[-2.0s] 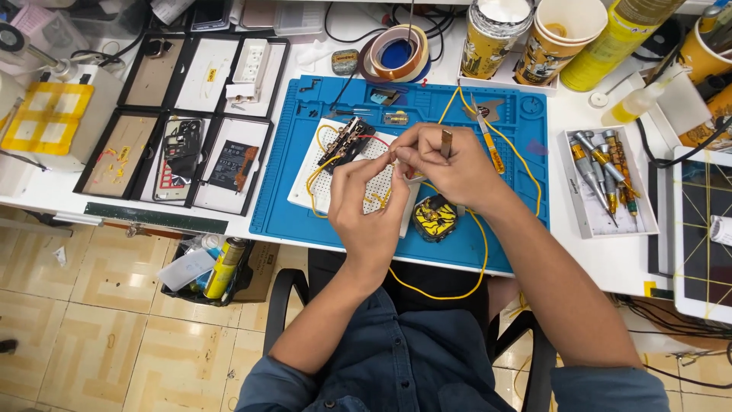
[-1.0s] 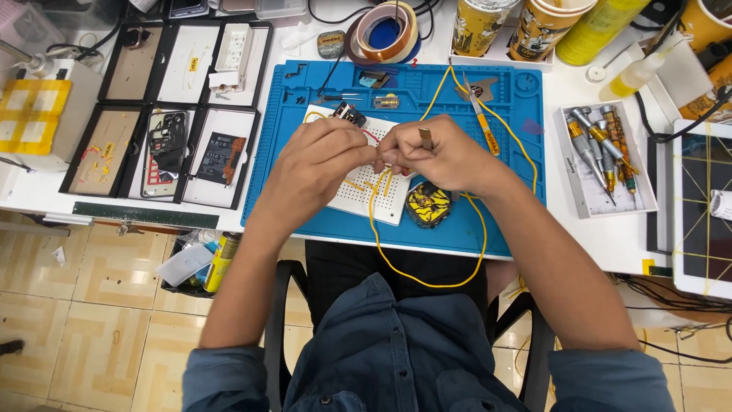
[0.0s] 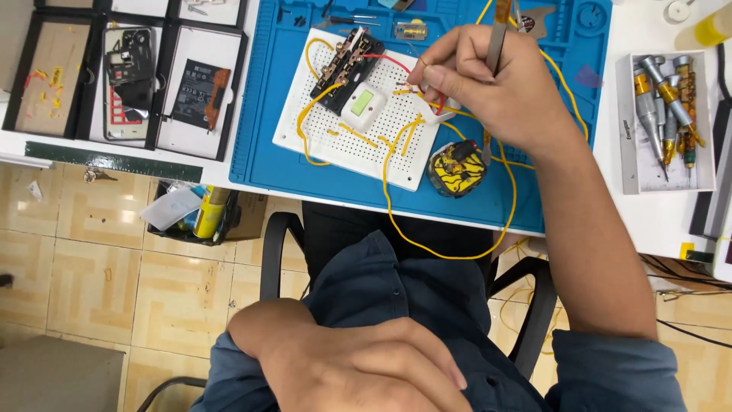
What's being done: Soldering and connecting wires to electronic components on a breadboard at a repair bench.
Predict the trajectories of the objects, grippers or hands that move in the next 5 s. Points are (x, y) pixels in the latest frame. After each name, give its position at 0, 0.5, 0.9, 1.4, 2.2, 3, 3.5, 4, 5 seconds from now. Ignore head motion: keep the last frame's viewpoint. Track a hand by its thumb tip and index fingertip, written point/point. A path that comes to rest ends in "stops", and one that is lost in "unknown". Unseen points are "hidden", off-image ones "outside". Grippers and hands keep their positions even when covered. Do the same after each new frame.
metal tweezers with amber-taped end: (495, 48) (489, 45) (480, 49) (486, 40) (480, 44) (467, 54) (470, 51) (468, 61) (477, 54)
left hand: outside (413, 115)/(380, 56) (412, 107)/(389, 72) (399, 111)/(377, 87) (369, 101)/(365, 75) (405, 106)/(404, 94) (404, 106)/(404, 98) (397, 102)/(399, 95) (397, 108)/(397, 100)
right hand: (431, 73)/(486, 84) (427, 81)/(486, 83) (414, 102)/(480, 86) (418, 87)/(479, 86) (419, 86)/(476, 87) (412, 102)/(467, 98) (414, 91)/(468, 94) (412, 97)/(467, 102) (421, 80)/(475, 91)

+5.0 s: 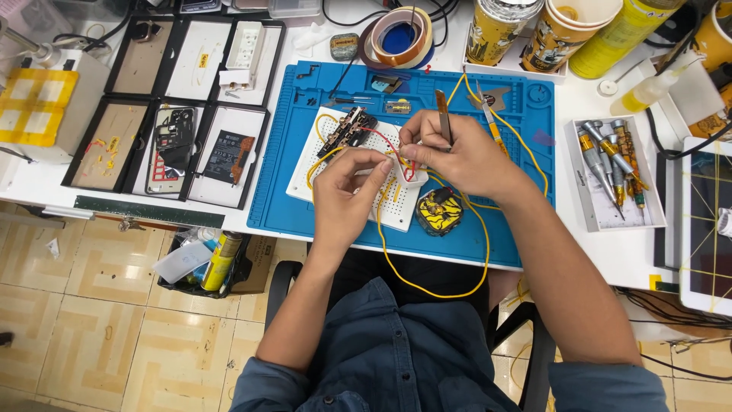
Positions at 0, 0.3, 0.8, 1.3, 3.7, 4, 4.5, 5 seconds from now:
metal tweezers with amber-taped end: (445, 125) (441, 128) (442, 126) (439, 132) hidden (457, 108) stops
left hand: (388, 165)/(388, 159) (383, 161)/(386, 156) (387, 166)/(389, 161) (383, 159)/(385, 155) (398, 157)/(404, 151) (393, 154)/(396, 150) (393, 158)/(397, 155) (395, 164)/(398, 162)
right hand: (405, 144)/(446, 151) (401, 154)/(444, 155) (402, 154)/(445, 158) (400, 157)/(440, 161) (438, 113)/(439, 122) (413, 134)/(453, 138) stops

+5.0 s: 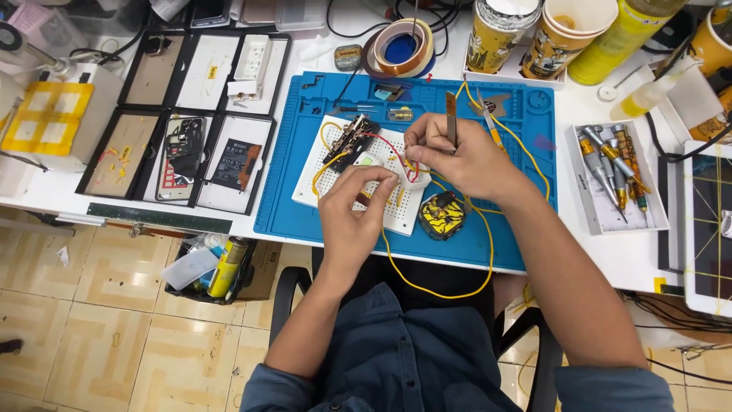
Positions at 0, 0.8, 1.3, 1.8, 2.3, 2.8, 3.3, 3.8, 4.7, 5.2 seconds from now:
metal tweezers with amber-taped end: (452, 124) (445, 132) (444, 140) (443, 141) (445, 139) (443, 144) (446, 142) (444, 145) (457, 133) (446, 138)
left hand: (391, 178)/(395, 177) (395, 167)/(395, 160) (394, 163)/(393, 160) (393, 165)/(391, 162) (392, 170)/(393, 170) (389, 166)/(392, 165) (391, 166)/(396, 165) (388, 170)/(392, 169) (392, 176)/(395, 175) (391, 179)/(396, 176)
right hand: (410, 147)/(450, 156) (403, 158)/(445, 162) (404, 159)/(446, 165) (403, 159)/(444, 166) (407, 155)/(448, 165) (404, 164)/(447, 169) (405, 163)/(450, 170) (405, 169)/(450, 173) (410, 155)/(456, 164) (408, 156)/(452, 163)

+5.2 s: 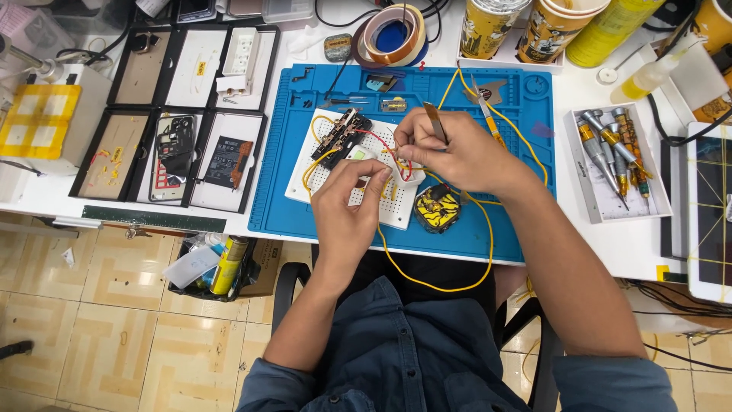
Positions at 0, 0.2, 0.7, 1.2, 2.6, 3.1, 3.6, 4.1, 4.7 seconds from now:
metal tweezers with amber-taped end: (438, 127) (445, 125) (441, 129) (456, 109) (493, 332) (508, 276) (498, 283) (501, 287) (556, 285)
short thin wire strand: hidden hidden hidden hidden (424, 314) (416, 244) (428, 257) (423, 271) (407, 248)
left hand: (383, 172)/(388, 169) (386, 164)/(389, 162) (392, 174)/(395, 173) (367, 175)/(368, 171) (422, 311)/(424, 302) (403, 242)/(402, 239) (422, 255)/(423, 242) (418, 283)/(411, 235) (397, 248)/(395, 243)
right hand: (400, 148)/(444, 154) (399, 155)/(446, 157) (403, 148)/(448, 153) (413, 123)/(453, 137) (430, 316)/(480, 345) (455, 261)/(487, 274) (434, 278)/(479, 280) (442, 273)/(483, 282) (595, 287)/(560, 281)

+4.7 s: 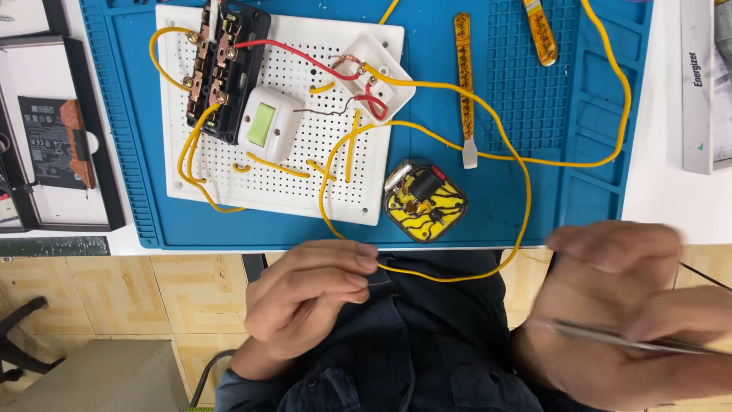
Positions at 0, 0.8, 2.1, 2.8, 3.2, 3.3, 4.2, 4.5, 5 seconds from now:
metal tweezers with amber-taped end: (635, 342) (536, 284) (528, 267) (519, 276) (521, 275) (544, 271) (573, 222) stops
short thin wire strand: (379, 283) (419, 255) stops
left hand: (362, 286)/(358, 279) (407, 269)/(411, 263) stops
right hand: (727, 384)/(638, 323) (489, 274)/(482, 243) (480, 256)/(477, 227) (472, 258)/(469, 233) (476, 259)/(469, 234) (480, 247)/(473, 227) (494, 211)/(479, 202) stops

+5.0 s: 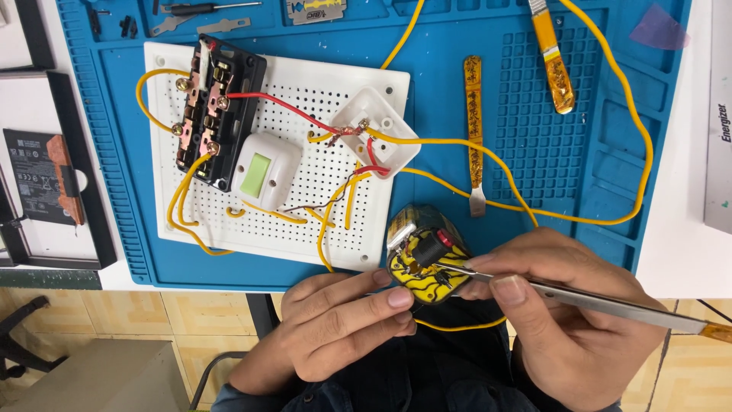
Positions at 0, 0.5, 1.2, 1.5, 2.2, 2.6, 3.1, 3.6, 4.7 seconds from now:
metal tweezers with amber-taped end: (589, 300) (591, 307) (597, 318) (601, 318) (606, 313) (609, 314) (631, 331) (624, 375) (537, 352)
left hand: (406, 318)/(409, 311) (404, 317)/(409, 310) (407, 310)/(407, 305) (408, 309)/(408, 304) (408, 306)/(411, 302) (408, 307)/(411, 303) (409, 308)/(410, 303) (395, 326)/(387, 319) (372, 278)/(365, 284)
right hand: (497, 270)/(483, 258) (500, 269)/(484, 258) (500, 276)/(483, 259) (502, 274)/(483, 258) (512, 270)/(493, 252) (510, 270)/(490, 251) (567, 304)/(543, 262) (589, 327)/(567, 289) (501, 317)/(502, 291)

